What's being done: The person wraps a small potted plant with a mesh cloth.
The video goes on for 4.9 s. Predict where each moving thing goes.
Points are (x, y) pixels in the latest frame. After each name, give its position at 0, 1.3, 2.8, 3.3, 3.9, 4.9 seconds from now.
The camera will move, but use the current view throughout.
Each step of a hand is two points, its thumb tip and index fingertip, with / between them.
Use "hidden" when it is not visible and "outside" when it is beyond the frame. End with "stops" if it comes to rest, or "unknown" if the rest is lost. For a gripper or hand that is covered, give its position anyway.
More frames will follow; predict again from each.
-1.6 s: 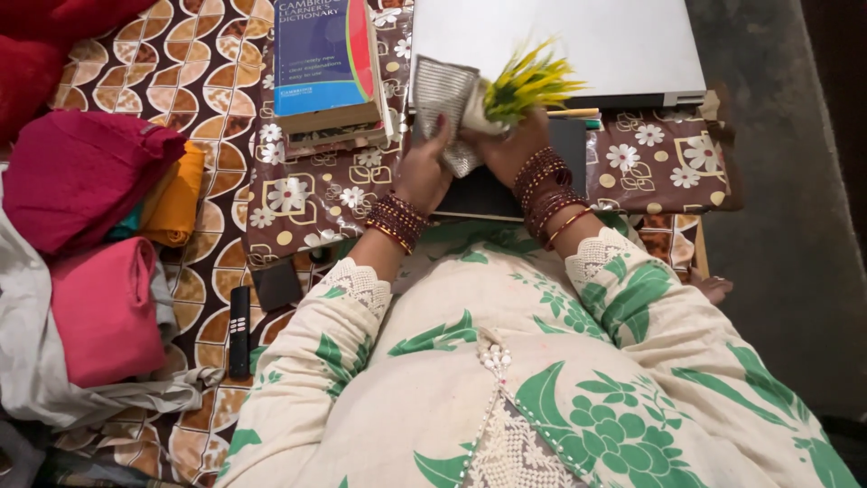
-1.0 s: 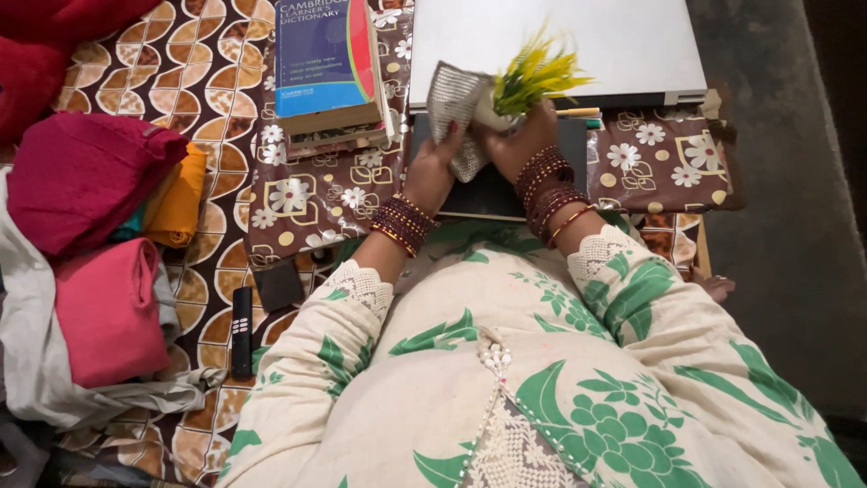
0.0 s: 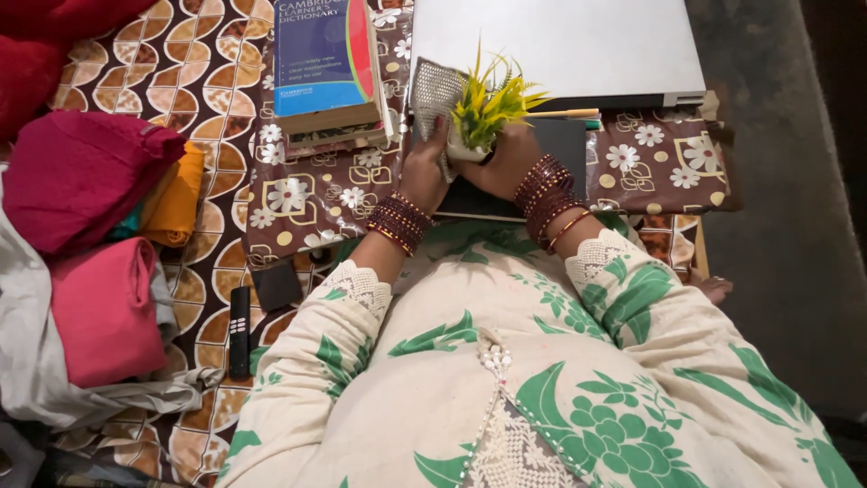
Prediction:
small yellow-green plant in white pot: (482, 117) (487, 115) (510, 96) (509, 99) (493, 115) (505, 120)
right hand: (445, 158)/(466, 125) (445, 158)/(463, 124) (457, 126)/(492, 104) (458, 136)/(479, 109) (446, 150)/(465, 122) (438, 117)/(472, 112)

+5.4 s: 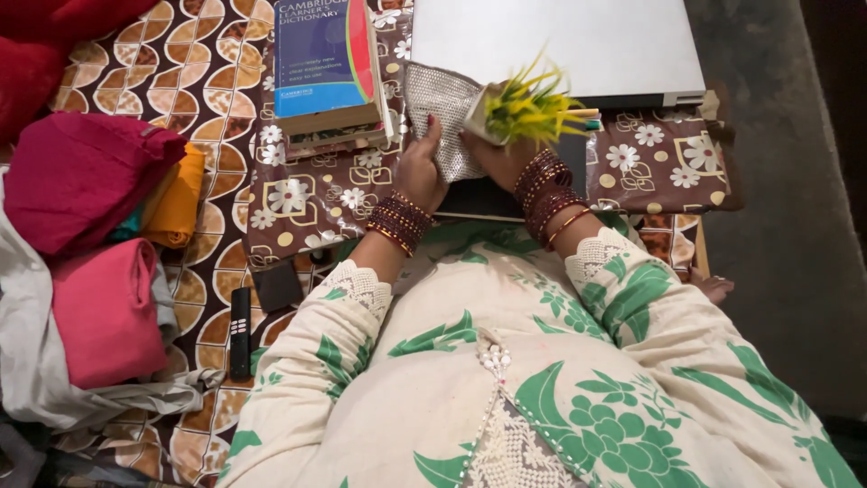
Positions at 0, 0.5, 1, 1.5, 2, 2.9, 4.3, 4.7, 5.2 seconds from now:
small yellow-green plant in white pot: (515, 111) (517, 111) (506, 117) (494, 131) (497, 125) (491, 134) (519, 108) (506, 118) (505, 120)
right hand: (442, 111)/(488, 92) (449, 110)/(500, 89) (441, 123)/(485, 105) (450, 155)/(448, 112) (426, 141)/(456, 120) (432, 159)/(452, 100) (443, 112)/(486, 89) (450, 113)/(484, 91) (442, 121)/(473, 103)

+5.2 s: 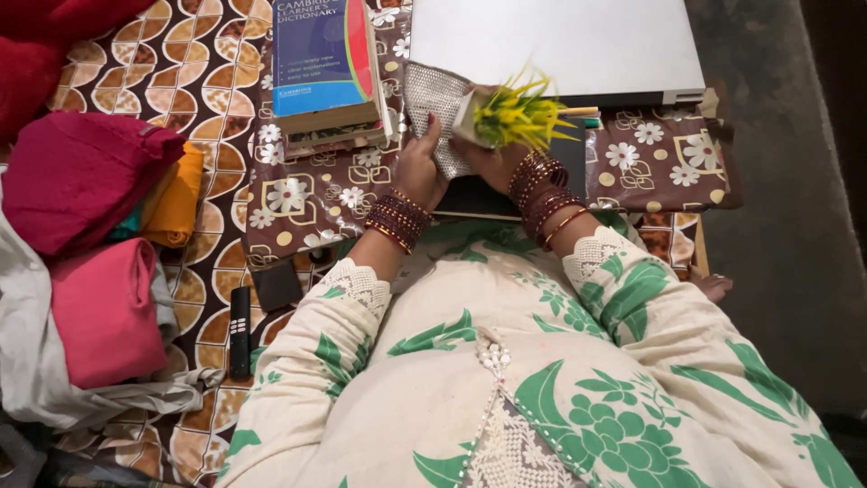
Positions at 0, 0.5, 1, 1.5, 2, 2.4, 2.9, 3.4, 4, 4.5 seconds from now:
small yellow-green plant in white pot: (504, 118) (509, 113) (500, 121) (495, 131) (497, 128) (515, 116) (509, 119) (515, 115) (520, 110) (521, 108)
left hand: (445, 158)/(435, 118) (444, 163)/(434, 120) (432, 130)/(445, 121) (452, 112)/(445, 119) (448, 117)/(462, 130) (453, 122)/(459, 112) (452, 122)/(455, 143) (456, 121)/(457, 139) (471, 141)/(477, 142) (468, 122)/(482, 126)
right hand: (441, 118)/(472, 101) (448, 112)/(481, 95) (449, 147)/(463, 98) (440, 148)/(460, 98) (445, 152)/(457, 100) (459, 127)/(484, 83) (455, 136)/(476, 90) (456, 110)/(484, 78) (442, 110)/(487, 80) (450, 96)/(484, 72)

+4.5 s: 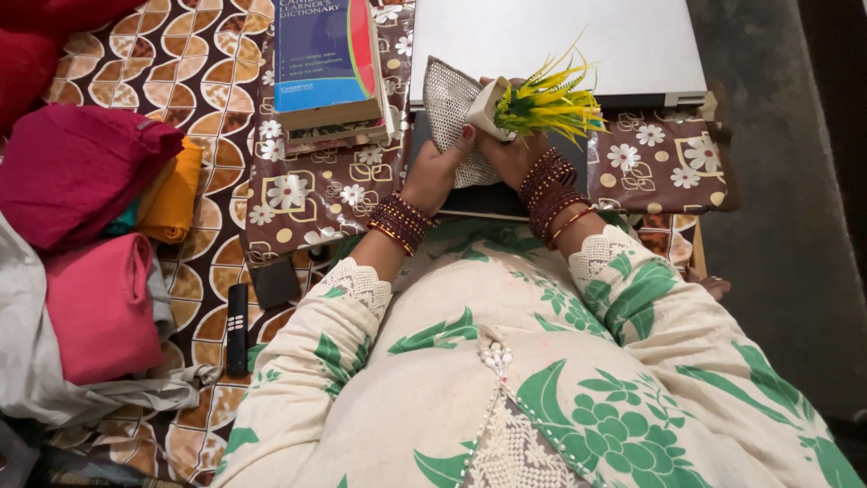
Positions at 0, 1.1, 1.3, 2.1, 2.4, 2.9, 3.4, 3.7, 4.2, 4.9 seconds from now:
small yellow-green plant in white pot: (526, 107) (526, 106) (537, 102) (535, 114) (537, 111) (537, 107) (514, 114) (506, 119) (514, 117) (502, 122)
silver mesh cloth: (454, 115) (454, 116) (455, 118) (465, 156) (463, 155) (446, 127) (445, 117) (439, 112) (440, 119) (436, 110)
left hand: (472, 120)/(486, 124) (493, 149)/(485, 121) (484, 144)/(480, 121) (467, 144)/(470, 126) (468, 137)/(479, 129) (446, 124)/(437, 124) (460, 137)/(454, 118) (468, 111)/(461, 107) (456, 134)/(452, 127) (448, 134)/(444, 130)
right hand: (454, 94)/(489, 71) (467, 113)/(505, 89) (478, 118)/(490, 82) (460, 107)/(504, 82) (464, 115)/(506, 82) (473, 98)/(525, 70) (443, 126)/(483, 93) (435, 129)/(477, 96) (447, 115)/(485, 85) (431, 148)/(462, 103)

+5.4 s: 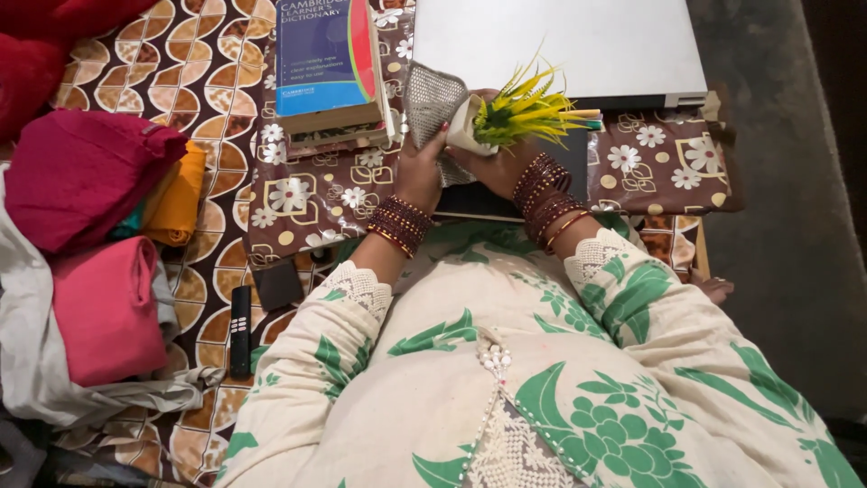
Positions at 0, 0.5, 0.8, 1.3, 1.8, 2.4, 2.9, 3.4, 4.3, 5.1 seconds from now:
small yellow-green plant in white pot: (504, 119) (506, 112) (510, 109) (521, 103) (519, 104) (528, 101) (511, 110) (506, 113) (501, 113) (519, 100)
silver mesh cloth: (435, 110) (438, 111) (439, 115) (445, 118) (445, 118) (450, 119) (442, 116) (439, 115) (438, 112) (445, 114)
left hand: (452, 126)/(441, 123) (442, 126)/(441, 119) (442, 125)/(441, 120) (444, 164)/(449, 123) (445, 160)/(446, 122) (444, 164)/(440, 122) (441, 150)/(432, 124) (445, 155)/(444, 122) (438, 156)/(446, 123) (439, 127)/(438, 117)
right hand: (439, 131)/(472, 96) (435, 124)/(476, 99) (447, 131)/(487, 104) (457, 123)/(510, 102) (446, 124)/(497, 101) (453, 119)/(508, 96) (448, 124)/(498, 100) (447, 117)/(485, 96) (440, 132)/(477, 100) (448, 117)/(489, 97)

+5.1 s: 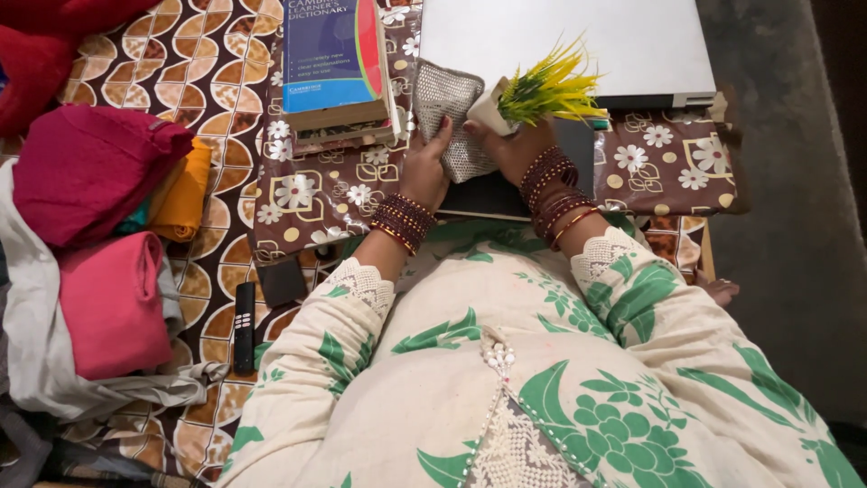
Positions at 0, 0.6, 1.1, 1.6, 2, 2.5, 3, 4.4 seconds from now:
small yellow-green plant in white pot: (526, 99) (528, 97) (524, 99) (510, 107) (514, 104) (520, 101) (523, 101) (514, 106)
left hand: (445, 125)/(444, 116) (443, 130)/(438, 117) (444, 126)/(445, 118) (441, 152)/(449, 122) (447, 151)/(446, 120) (454, 149)/(442, 118) (435, 161)/(450, 119) (459, 149)/(447, 124)
right hand: (454, 116)/(495, 96) (457, 121)/(501, 99) (461, 125)/(497, 103) (452, 142)/(484, 117) (445, 129)/(493, 99) (451, 131)/(500, 107) (462, 133)/(500, 107) (451, 127)/(496, 106)

